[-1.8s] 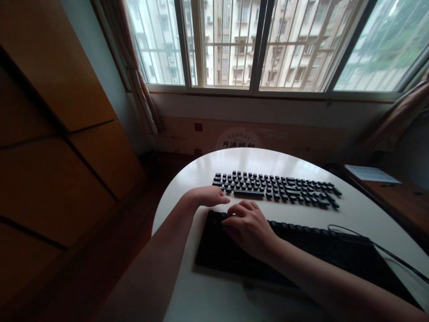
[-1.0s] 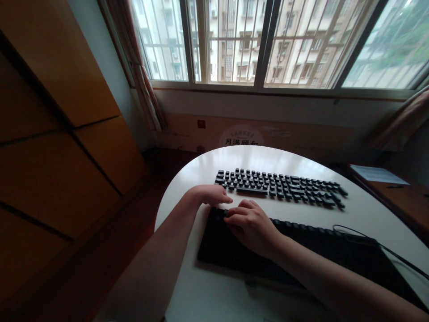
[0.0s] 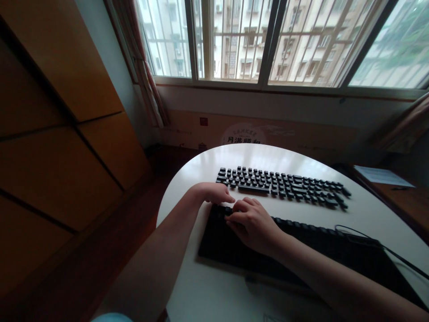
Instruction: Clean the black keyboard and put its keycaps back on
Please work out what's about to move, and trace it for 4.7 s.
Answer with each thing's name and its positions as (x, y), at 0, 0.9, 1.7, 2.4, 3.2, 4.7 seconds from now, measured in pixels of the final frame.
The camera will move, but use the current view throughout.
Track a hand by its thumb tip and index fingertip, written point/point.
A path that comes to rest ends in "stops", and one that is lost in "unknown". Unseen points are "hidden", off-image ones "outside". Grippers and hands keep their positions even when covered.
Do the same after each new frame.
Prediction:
black keycap: (239, 167) (239, 167) (238, 166) (234, 159) (229, 219) (232, 216)
right hand: (229, 221)/(229, 226) (240, 221)/(225, 215) (235, 163)/(237, 163) (230, 156)/(231, 156) (233, 223)/(228, 226) (235, 222)/(232, 222)

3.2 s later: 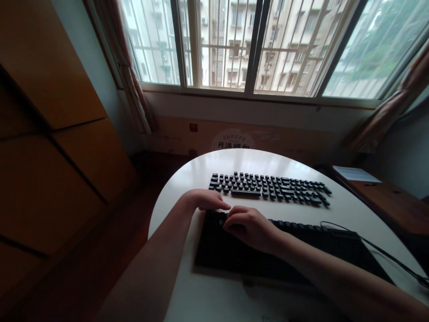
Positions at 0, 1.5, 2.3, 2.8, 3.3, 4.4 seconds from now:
left hand: (234, 212)/(215, 209) (234, 211)/(215, 209) (234, 213)/(216, 209) (234, 215)/(216, 210) (231, 223)/(221, 212) (229, 226)/(225, 218)
right hand: (229, 228)/(224, 232) (231, 227)/(227, 227) (229, 227)/(230, 231) (230, 228)/(239, 235) (243, 203)/(240, 208) (236, 169)/(236, 168)

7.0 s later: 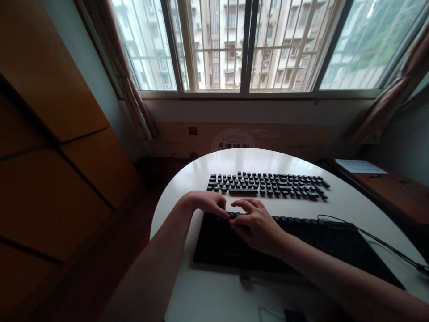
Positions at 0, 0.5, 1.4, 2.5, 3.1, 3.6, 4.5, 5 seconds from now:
black keycap: (239, 174) (239, 174) (239, 174) (235, 171) (239, 214) (238, 222) (238, 223) hidden
left hand: (230, 222)/(221, 215) (234, 223)/(222, 215) (234, 223)/(222, 216) (232, 221)/(223, 216) (231, 218)/(224, 216) (236, 201)/(225, 213) (236, 202)/(225, 213) (243, 222)/(234, 214)
right hand: (234, 226)/(231, 227) (246, 206)/(240, 204) (243, 169)/(242, 167) (232, 169)/(234, 167) (241, 214)/(240, 213) (240, 227)/(238, 226) (240, 226)/(241, 228) (254, 201)/(252, 201)

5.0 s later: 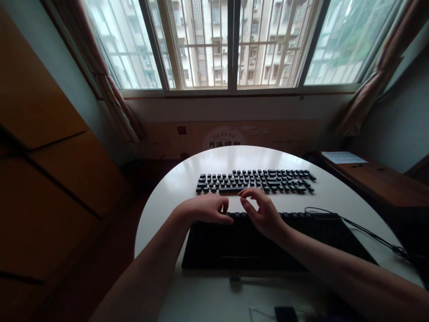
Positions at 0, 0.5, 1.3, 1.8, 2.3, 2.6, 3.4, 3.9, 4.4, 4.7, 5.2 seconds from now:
black keycap: (235, 172) (234, 171) (234, 170) (228, 162) (231, 218) (232, 218) (234, 217) hidden hidden hidden hidden
right hand: (242, 201)/(240, 201) (244, 169)/(241, 169) (232, 171)/(233, 168) (230, 164)/(228, 164) (238, 225)/(231, 222) (237, 226)/(232, 222) (236, 223)/(238, 221) (247, 201)/(252, 205) (245, 201)/(247, 206) (246, 201)/(248, 206) (245, 169)/(242, 170)

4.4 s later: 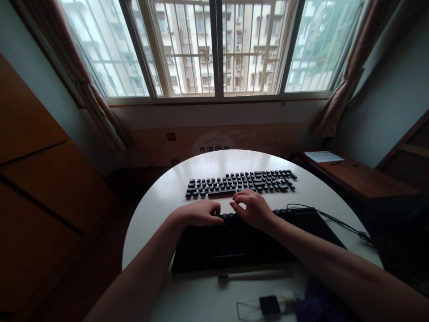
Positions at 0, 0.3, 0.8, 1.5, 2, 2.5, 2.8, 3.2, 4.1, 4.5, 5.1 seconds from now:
black keycap: (227, 175) (227, 175) (227, 175) (227, 174) (224, 176) (229, 221) (229, 221) (228, 222) hidden hidden hidden
left hand: (224, 223)/(216, 218) (225, 223)/(217, 218) (224, 225)/(216, 219) (224, 225)/(215, 219) (221, 226)/(216, 219) (215, 227)/(219, 219) (213, 227)/(219, 218) (213, 228)/(219, 219) (232, 218)/(225, 216) (233, 223)/(228, 216) (233, 225)/(228, 217)
right hand: (232, 203)/(234, 208) (232, 203)/(235, 208) (233, 173)/(230, 174) (223, 176)/(224, 173) (226, 178)/(226, 178) (234, 224)/(229, 224) (235, 226)/(229, 223) (233, 226)/(227, 228) (243, 204)/(239, 207) (247, 196)/(244, 199) (233, 171)/(235, 169)

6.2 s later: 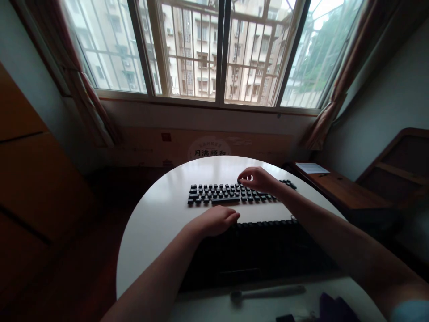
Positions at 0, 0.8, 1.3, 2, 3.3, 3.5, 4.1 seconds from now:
black keycap: (239, 181) (246, 230) (244, 229) (245, 230) (244, 231) (244, 232) (245, 226)
left hand: (240, 216)/(234, 226) (237, 219)/(231, 228) (237, 223)/(235, 228) (237, 223)/(235, 229) (235, 224)/(235, 229) (241, 227)/(236, 229) (248, 231)/(238, 228)
right hand: (242, 183)/(239, 184) (252, 236)/(247, 235) (250, 235)/(244, 233) (251, 233)/(245, 232) (249, 235)/(246, 237) (249, 236)/(248, 235) (249, 226)/(254, 228)

